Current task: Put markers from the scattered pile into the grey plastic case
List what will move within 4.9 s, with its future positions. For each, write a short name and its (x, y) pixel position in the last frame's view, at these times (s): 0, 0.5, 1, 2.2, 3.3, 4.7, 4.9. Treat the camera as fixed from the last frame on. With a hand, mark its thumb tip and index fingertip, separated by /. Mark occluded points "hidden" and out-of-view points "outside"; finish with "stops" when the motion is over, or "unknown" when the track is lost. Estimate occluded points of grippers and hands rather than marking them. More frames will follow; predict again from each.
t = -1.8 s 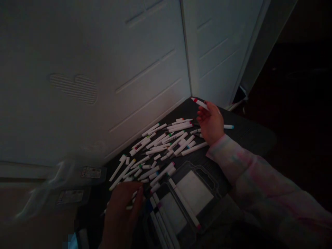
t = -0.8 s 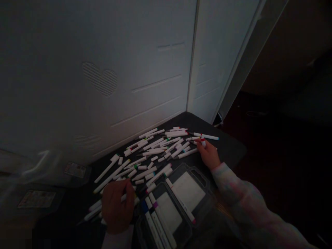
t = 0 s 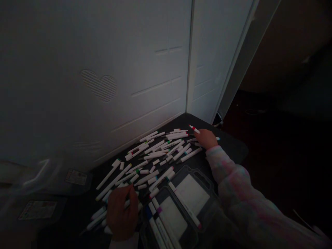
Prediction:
right hand: (194, 134)/(195, 138) (195, 141)/(195, 141) (195, 141)/(196, 141) (197, 130)/(193, 123) (194, 138)/(192, 138) (192, 132)/(194, 135) (191, 132)/(194, 136)

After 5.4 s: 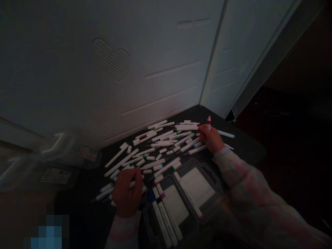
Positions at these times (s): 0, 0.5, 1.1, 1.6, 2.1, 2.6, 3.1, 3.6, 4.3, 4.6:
white marker with red band: (209, 129) (208, 130) (176, 143) (176, 148) (176, 149) (175, 149) (193, 132) (207, 131) (194, 130) (179, 151)
white cap with green end: hidden hidden hidden hidden hidden hidden (188, 138) (214, 139) (190, 133) hidden
left hand: (139, 173)/(142, 171) (153, 180)/(158, 179) (153, 180)/(158, 179) (152, 179)/(155, 178) (152, 178)/(154, 177) (150, 175)/(152, 175) (148, 174)/(152, 174) (148, 173)/(150, 171) (149, 173)/(151, 172) (151, 174)/(153, 170)
right hand: (199, 127)/(199, 131) (198, 128)/(200, 131) (171, 149)/(173, 150) (169, 155)/(168, 152) (169, 155)/(168, 151) (170, 155)/(172, 152) (184, 136)/(185, 140) (220, 131)/(217, 141) (191, 130)/(190, 134) (171, 156)/(171, 155)

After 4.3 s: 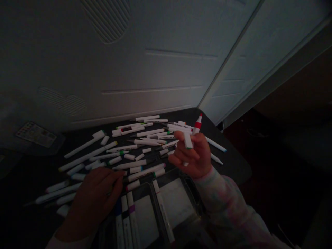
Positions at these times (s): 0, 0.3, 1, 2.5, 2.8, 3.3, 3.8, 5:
white marker with red band: (193, 138) (167, 157) (185, 133) (191, 134) (190, 134) stops
left hand: (121, 179)/(125, 177) (124, 181)/(128, 175) (119, 177)/(123, 175) (138, 155)/(139, 159) (138, 157)/(138, 159) (139, 153)/(138, 154) (143, 154)/(140, 155) (93, 130)/(101, 133)
right hand: (189, 137)/(187, 142) (156, 161)/(155, 160) (171, 131)/(182, 139) (190, 131)/(189, 137) (188, 133)/(188, 137) stops

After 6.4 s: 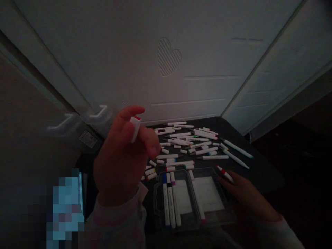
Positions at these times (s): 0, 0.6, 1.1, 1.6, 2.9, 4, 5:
white marker with red band: (230, 179) (220, 174) (222, 142) (199, 132) (189, 148) (189, 142) (194, 142)
white cap with red end: (134, 129) (139, 127) (139, 124) (140, 128) (153, 130) (162, 130) (167, 142)
left hand: (131, 123)/(143, 111) (134, 118)/(147, 116) (137, 117)/(142, 118) (137, 120)/(139, 124) (148, 124)/(155, 124) (163, 124)/(168, 119) (156, 131)/(175, 114)
right hand: (219, 178)/(216, 176) (209, 173)/(208, 174) (213, 141)/(206, 143) (192, 134)/(192, 140) (183, 152)/(185, 160) (182, 146)/(186, 149) (188, 151)/(183, 146)

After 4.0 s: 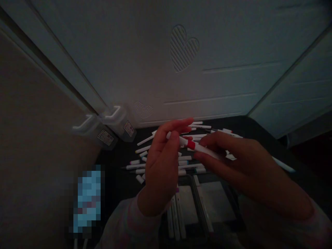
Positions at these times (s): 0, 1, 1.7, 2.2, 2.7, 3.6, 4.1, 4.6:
white marker with red band: (206, 151) (214, 158) (199, 183) (202, 196) (209, 168) (196, 173) (197, 175) (200, 164)
white cap with red end: (173, 137) (178, 155) (169, 184) (171, 202) (193, 165) (211, 175) (213, 180) (185, 143)
left hand: (174, 130)/(181, 124) (165, 141)/(189, 121) (169, 133)/(198, 135) (190, 151)/(223, 160) (173, 153)/(198, 148) (209, 183)/(222, 164) (215, 190)/(230, 167) (187, 152)/(193, 133)
right hand: (197, 156)/(202, 159) (205, 166)/(198, 158) (195, 190)/(189, 181) unknown

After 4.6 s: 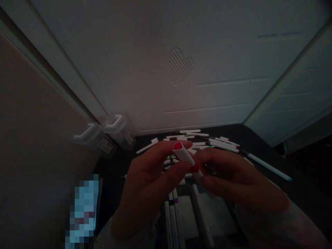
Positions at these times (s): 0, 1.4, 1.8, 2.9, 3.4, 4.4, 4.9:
white marker with red band: (198, 174) (193, 161) (199, 151) (193, 148) (189, 151) (210, 206) (208, 196)
white cap with red end: (183, 154) (167, 142) (165, 142) (152, 138) (151, 137) (187, 166) (197, 173)
left hand: (185, 163)/(190, 146) (169, 143)/(169, 132) (167, 143)/(164, 135) (154, 137)/(152, 130) (153, 138)/(150, 128) (204, 197)/(205, 178) (164, 230)/(172, 211)
right hand: (201, 181)/(190, 176) (197, 174)/(184, 158) (211, 157)/(200, 148) (228, 163)/(210, 149) (221, 169)/(213, 164) unknown

